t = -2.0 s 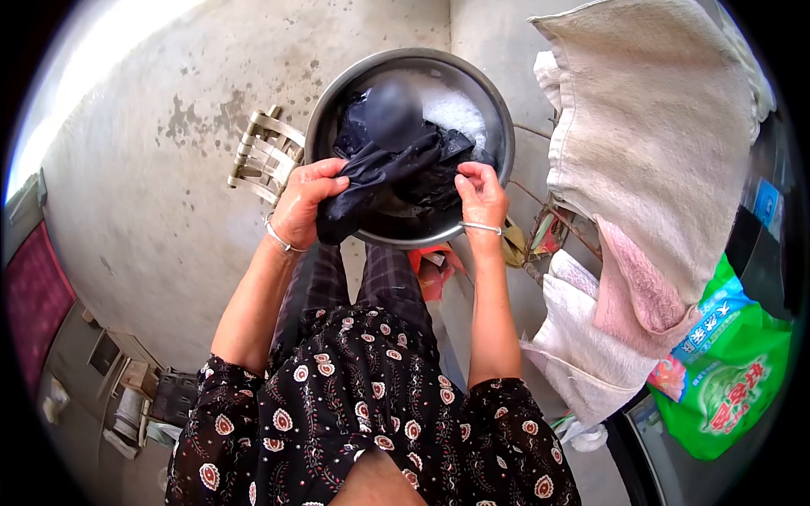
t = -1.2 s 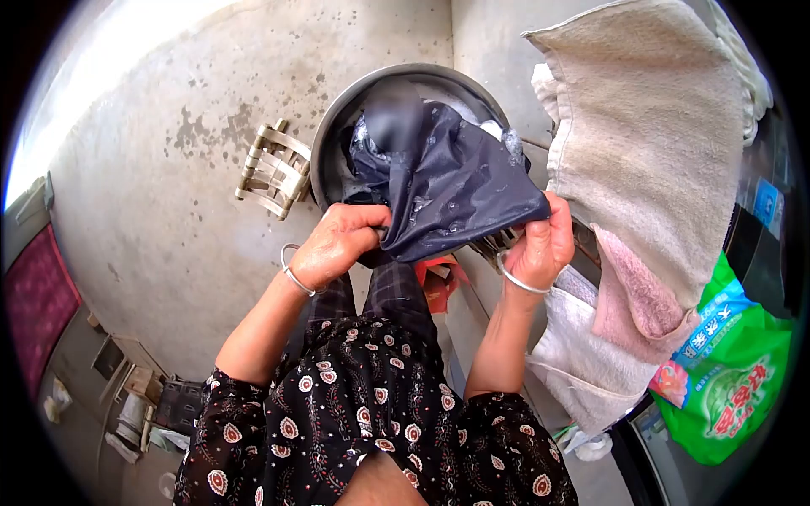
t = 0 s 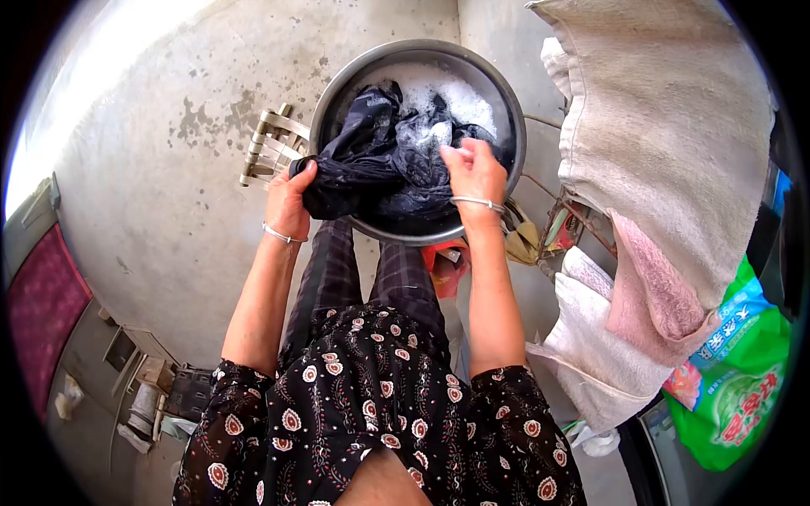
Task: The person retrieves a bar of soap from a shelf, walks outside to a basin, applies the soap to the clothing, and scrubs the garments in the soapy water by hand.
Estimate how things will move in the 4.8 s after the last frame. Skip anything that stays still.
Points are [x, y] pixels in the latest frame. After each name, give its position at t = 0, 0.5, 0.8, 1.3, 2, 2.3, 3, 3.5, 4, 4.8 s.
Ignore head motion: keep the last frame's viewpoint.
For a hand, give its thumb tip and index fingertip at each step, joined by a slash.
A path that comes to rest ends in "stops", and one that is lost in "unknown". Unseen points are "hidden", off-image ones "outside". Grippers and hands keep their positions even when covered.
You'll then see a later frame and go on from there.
dark navy garment: [392, 164] [392, 158] [388, 158] [383, 166] [386, 169] [396, 150] [387, 152] [390, 146] [387, 142] [406, 155]
left hand: [313, 164]/[318, 162] [294, 158]/[280, 144] [406, 190]/[405, 181] [413, 227]/[418, 221] [428, 157]/[438, 150] [412, 167]/[431, 197] [448, 152]/[453, 136] [409, 111]/[419, 110] [416, 121]/[423, 128] [411, 102]/[402, 104]
right hand: [452, 153]/[462, 145] [479, 166]/[470, 168] [433, 196]/[431, 194] [419, 154]/[439, 127] [432, 142]/[439, 120] [483, 89]/[486, 77] [446, 136]/[464, 116] [394, 143]/[418, 129] [402, 109]/[421, 108] [428, 99]/[440, 98]

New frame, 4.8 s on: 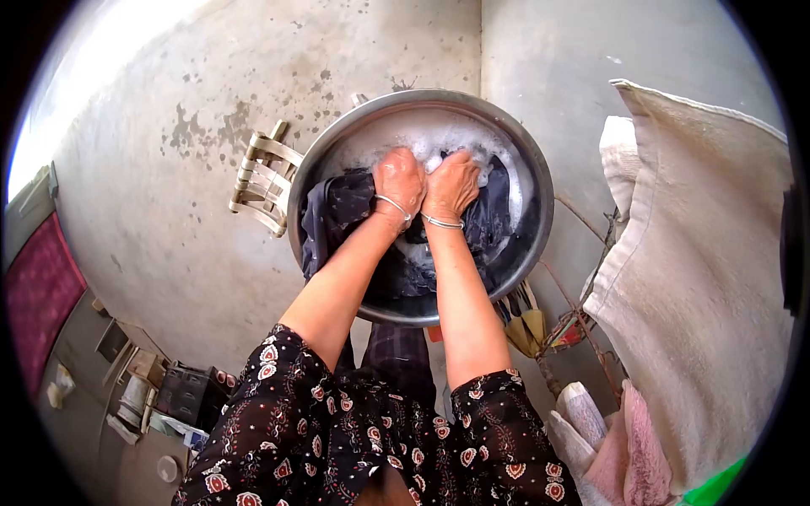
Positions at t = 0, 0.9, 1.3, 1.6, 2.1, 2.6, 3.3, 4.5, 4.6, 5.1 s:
dark navy garment: [408, 228] [413, 243] [412, 239] [417, 231] [410, 229] [423, 235] [424, 234] [423, 235] [421, 244] [418, 229]
left hand: [419, 162]/[408, 162] [431, 186]/[432, 189] [429, 177]/[437, 185] [426, 166]/[427, 187] [420, 157]/[410, 163] [448, 171]/[442, 174] [423, 158]/[425, 177] [432, 159]/[433, 170] [431, 169]/[444, 181] [411, 144]/[405, 142]
right hand: [440, 157]/[455, 156] [435, 165]/[441, 173] [430, 168]/[442, 180] [447, 151]/[464, 163] [437, 153]/[448, 153] [421, 181]/[439, 190] [414, 193]/[430, 205] [413, 186]/[429, 196] [455, 147]/[456, 162] [456, 147]/[478, 156]

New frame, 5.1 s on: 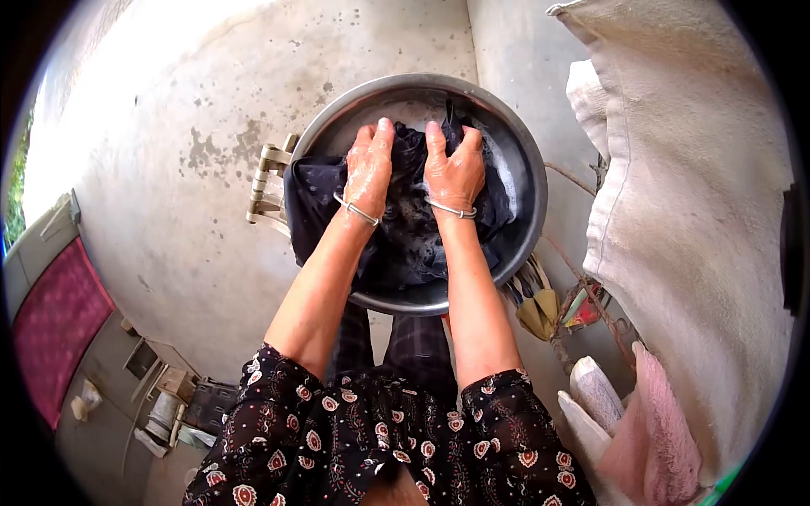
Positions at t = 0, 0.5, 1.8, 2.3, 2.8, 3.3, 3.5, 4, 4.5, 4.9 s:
dark navy garment: [408, 209] [406, 208] [403, 214] [398, 214] [399, 213] [401, 215] [395, 218] [396, 225] [410, 204] [396, 217]
left hand: [390, 128]/[389, 129] [418, 140]/[423, 144] [415, 143]/[422, 142] [399, 135]/[408, 147] [404, 127]/[389, 125] [404, 141]/[409, 144] [407, 146]/[414, 143] [399, 121]/[394, 122] [401, 235]/[410, 198] [376, 300]/[380, 293]
right hand: [431, 124]/[460, 133] [420, 133]/[429, 142] [422, 136]/[425, 143] [407, 156]/[414, 165] [416, 120]/[427, 127] [393, 145]/[407, 168] [416, 136]/[421, 158] [409, 119]/[427, 123] [447, 275]/[448, 265] [452, 292]/[448, 282]

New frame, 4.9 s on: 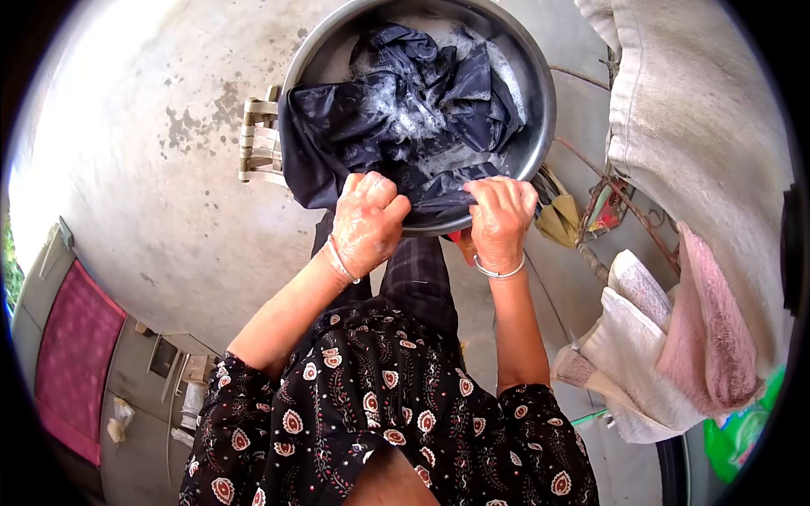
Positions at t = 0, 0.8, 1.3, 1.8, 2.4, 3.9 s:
dark navy garment: [405, 126] [396, 132] [388, 141] [421, 102] [426, 119] [405, 136]
left hand: [394, 218]/[398, 209] [383, 148]/[393, 144] [326, 161]/[347, 147] [408, 113]/[408, 96] [405, 97]/[400, 77] [402, 63]/[422, 73]
right hand: [473, 199]/[470, 188] [478, 163]/[479, 156] [660, 239]/[651, 218] [666, 190]/[653, 177] [534, 100]/[545, 96] [420, 33]/[432, 42]

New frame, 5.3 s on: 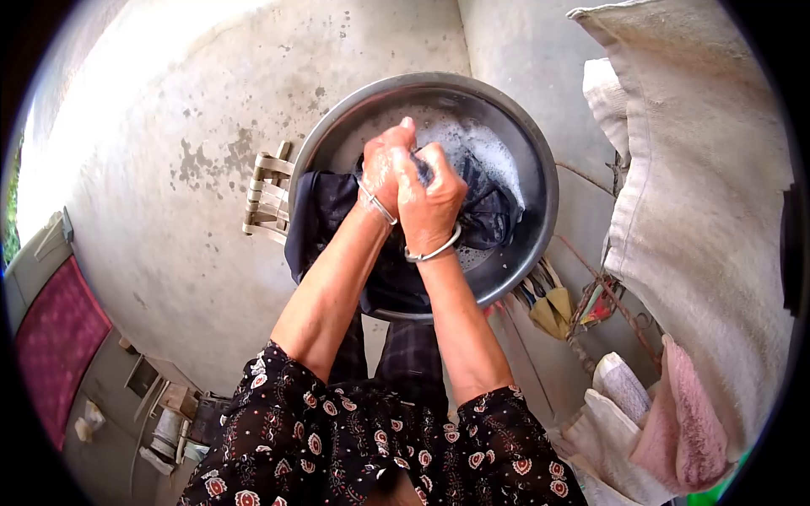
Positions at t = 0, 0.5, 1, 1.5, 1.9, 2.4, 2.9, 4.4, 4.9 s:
left hand: [412, 133]/[424, 154] [412, 128]/[397, 127] [427, 137]/[430, 156] [411, 137]/[419, 159] [414, 141]/[418, 142] [414, 147]/[424, 163] [392, 159]/[389, 158] [412, 137]/[416, 158] [393, 121]/[395, 133]
right hand: [410, 146]/[424, 161] [426, 132]/[444, 126] [432, 133]/[440, 146] [417, 137]/[428, 150] [398, 138]/[415, 142] [450, 116]/[444, 136] [415, 195]/[443, 147] [406, 157]/[415, 166] [435, 109]/[452, 115]

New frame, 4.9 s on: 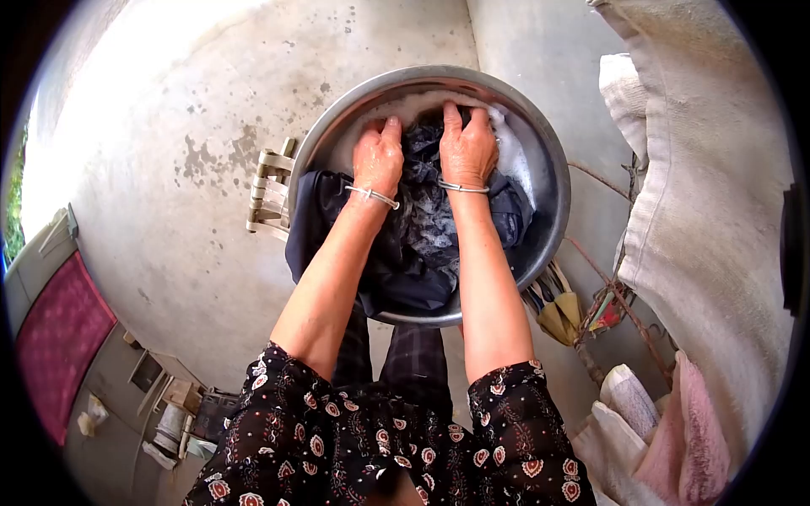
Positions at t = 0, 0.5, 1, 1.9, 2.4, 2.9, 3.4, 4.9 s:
dark navy garment: [411, 221] [409, 231] [413, 229] [416, 231] [394, 241] [416, 273] [416, 217] [409, 218]
left hand: [399, 119]/[401, 131] [423, 125]/[424, 140] [413, 130]/[413, 144] [429, 115]/[442, 133] [439, 266]/[442, 253] [357, 279]/[385, 256] [420, 208]/[402, 168] [408, 192]/[411, 185]
right hand: [444, 106]/[461, 113] [408, 149]/[421, 158] [436, 115]/[446, 129] [443, 162]/[464, 148] [476, 246]/[463, 212] [652, 344]/[644, 299] [428, 157]/[469, 119] [405, 202]/[428, 198]

